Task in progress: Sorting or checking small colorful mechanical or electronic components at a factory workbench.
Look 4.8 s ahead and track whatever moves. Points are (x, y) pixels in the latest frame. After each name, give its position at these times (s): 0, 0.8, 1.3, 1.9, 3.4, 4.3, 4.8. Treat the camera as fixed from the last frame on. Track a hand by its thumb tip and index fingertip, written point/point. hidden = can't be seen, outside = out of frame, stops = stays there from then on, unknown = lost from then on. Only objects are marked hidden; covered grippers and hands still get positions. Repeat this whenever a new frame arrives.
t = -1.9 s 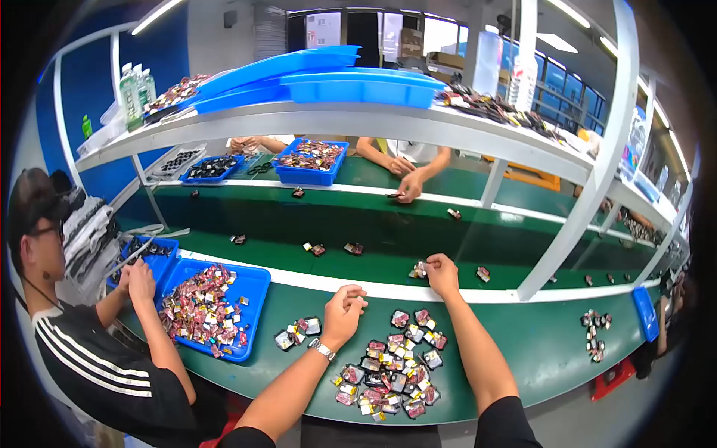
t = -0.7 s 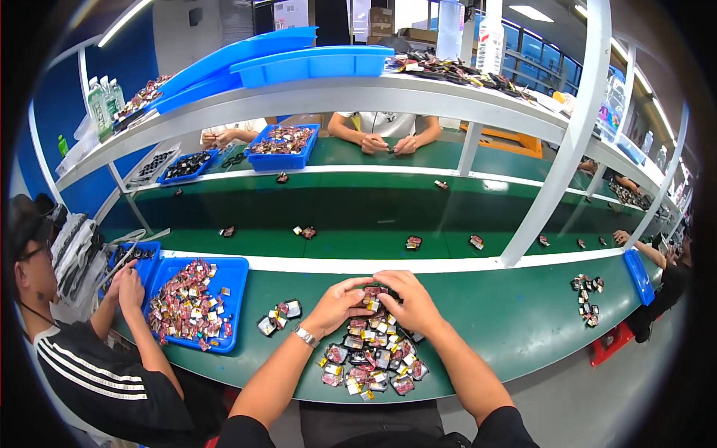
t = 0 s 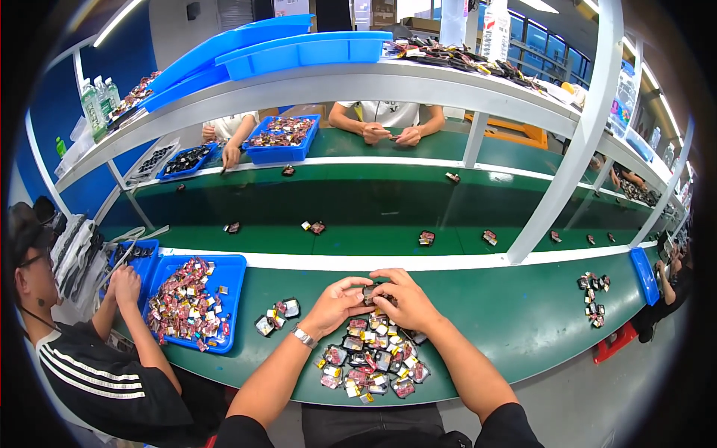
black casing with red circuit board: (369, 295) (368, 296) (369, 296) (369, 291) (371, 292) (376, 289) (420, 235)
left hand: (362, 295)/(370, 282) (361, 295)/(367, 288) (364, 297)/(367, 293) (361, 296)/(368, 285) (361, 292)/(365, 281) (364, 292)/(368, 284) (348, 280)/(352, 278)
right hand: (378, 301)/(377, 297) (372, 303)/(373, 297) (372, 304)/(372, 298) (370, 303)/(369, 295) (374, 294)/(376, 288) (375, 289)/(379, 283) (422, 226)/(429, 223)

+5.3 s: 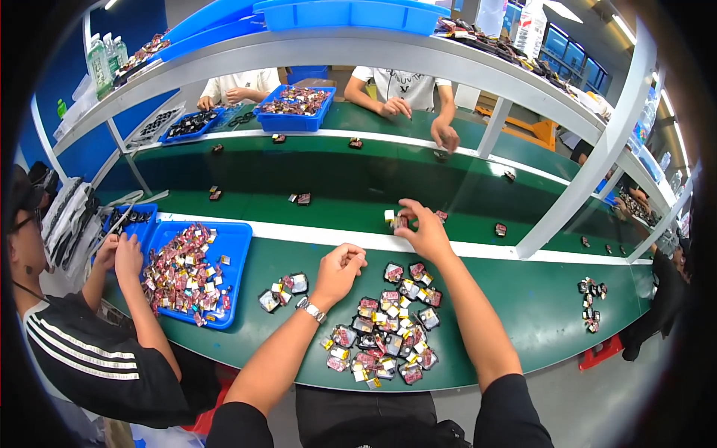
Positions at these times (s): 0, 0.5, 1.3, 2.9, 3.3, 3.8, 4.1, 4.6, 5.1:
black casing with red circuit board: (399, 222) (392, 279) (399, 274) stops
left hand: (360, 255)/(363, 256) (378, 269)/(388, 257) (377, 280)/(383, 264) (372, 274)/(380, 265) stops
right hand: (398, 234)/(402, 203) (396, 277)/(397, 254) (391, 283)/(387, 275) (382, 283)/(380, 276) (383, 282)/(379, 275) (382, 281)/(378, 272) (381, 281)/(378, 272) (385, 275)/(384, 269) (381, 276)/(383, 265)

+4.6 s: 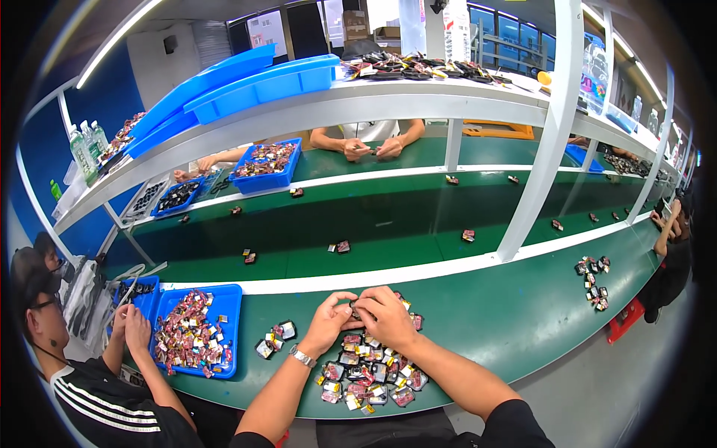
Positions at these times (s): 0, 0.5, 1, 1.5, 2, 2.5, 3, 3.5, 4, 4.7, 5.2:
black casing with red circuit board: (355, 310) (355, 309) (357, 311) (357, 308) (399, 250) (422, 248) stops
black casing with red circuit board: (342, 246) (342, 246) (342, 246) (342, 246) (342, 246) (353, 247) (321, 337) (349, 317) (357, 314) (362, 311) (353, 311)
left hand: (349, 309)/(354, 297) (349, 306)/(353, 300) (350, 307)/(354, 299) (350, 306)/(355, 298) (325, 293)/(324, 283) (328, 294)/(330, 288) (350, 304)/(364, 301) (359, 317)/(364, 301) (359, 316)/(366, 302) (357, 313)/(364, 302) (355, 309)/(361, 298)
right hand: (360, 310)/(358, 304) (358, 312)/(357, 301) (362, 306)/(363, 300) (359, 310)/(361, 302) (400, 255)/(404, 246) (378, 246)/(388, 236) (379, 321)/(365, 289) (371, 320)/(368, 313) (369, 322)/(368, 317) (365, 320)/(363, 314) (365, 317)/(360, 307)

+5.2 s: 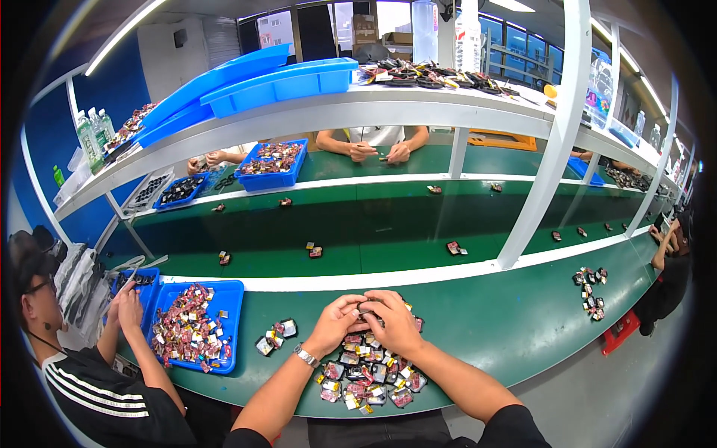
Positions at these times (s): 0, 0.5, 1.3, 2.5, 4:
black casing with red circuit board: (361, 310) (361, 311) (368, 309) (435, 244) (435, 244)
black casing with red circuit board: (315, 251) (315, 251) (315, 251) (351, 258) (362, 307)
left hand: (358, 309)/(364, 300) (358, 309)/(366, 300) (362, 314)/(365, 304) (336, 294)/(339, 292) (348, 307)/(355, 295)
right hand: (367, 318)/(364, 308) (368, 314)/(367, 305) (370, 310)/(370, 300) (360, 266)/(365, 247) (364, 317)/(361, 313)

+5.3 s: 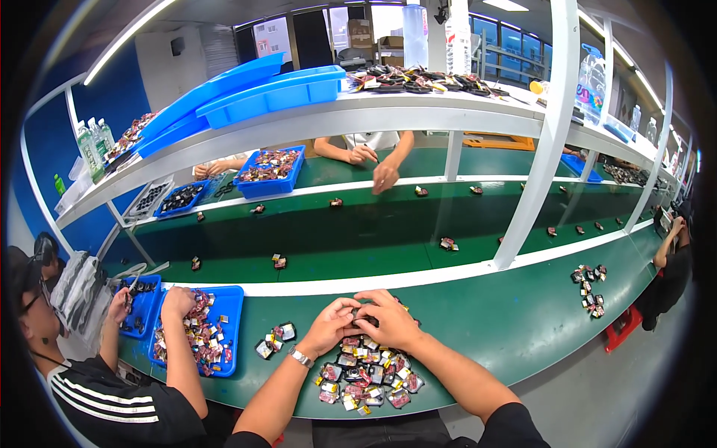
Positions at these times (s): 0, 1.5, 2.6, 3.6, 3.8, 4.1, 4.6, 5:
left hand: (352, 315)/(359, 306) (346, 310)/(351, 302) stops

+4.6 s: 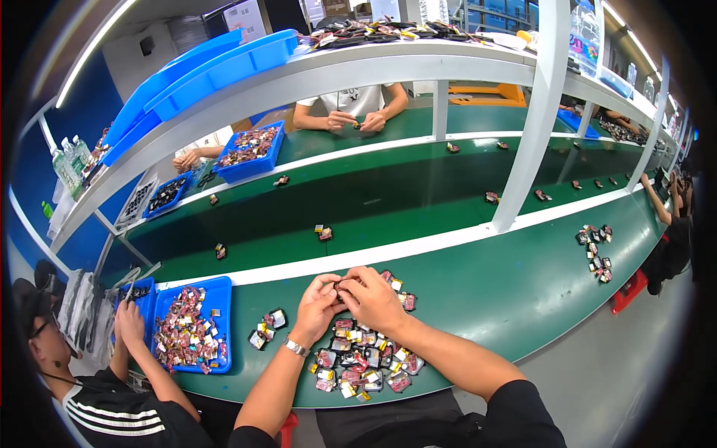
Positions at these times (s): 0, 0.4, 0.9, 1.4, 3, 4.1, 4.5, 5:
black casing with red circuit board: (337, 289) (348, 285) (343, 279) (428, 215) stops
black casing with red circuit board: (324, 233) (324, 233) (324, 233) (338, 229) (336, 297) (337, 296) (339, 296) (346, 292)
left hand: (334, 291)/(337, 279) (333, 291)/(336, 279) (322, 281)/(325, 265) (320, 276)/(325, 273) (343, 290)/(351, 277) stops
right hand: (345, 292)/(346, 287) (344, 292)/(347, 289) (355, 271)/(354, 257) (346, 232)/(359, 217) (358, 293)/(356, 288) (354, 298)/(350, 292) stops

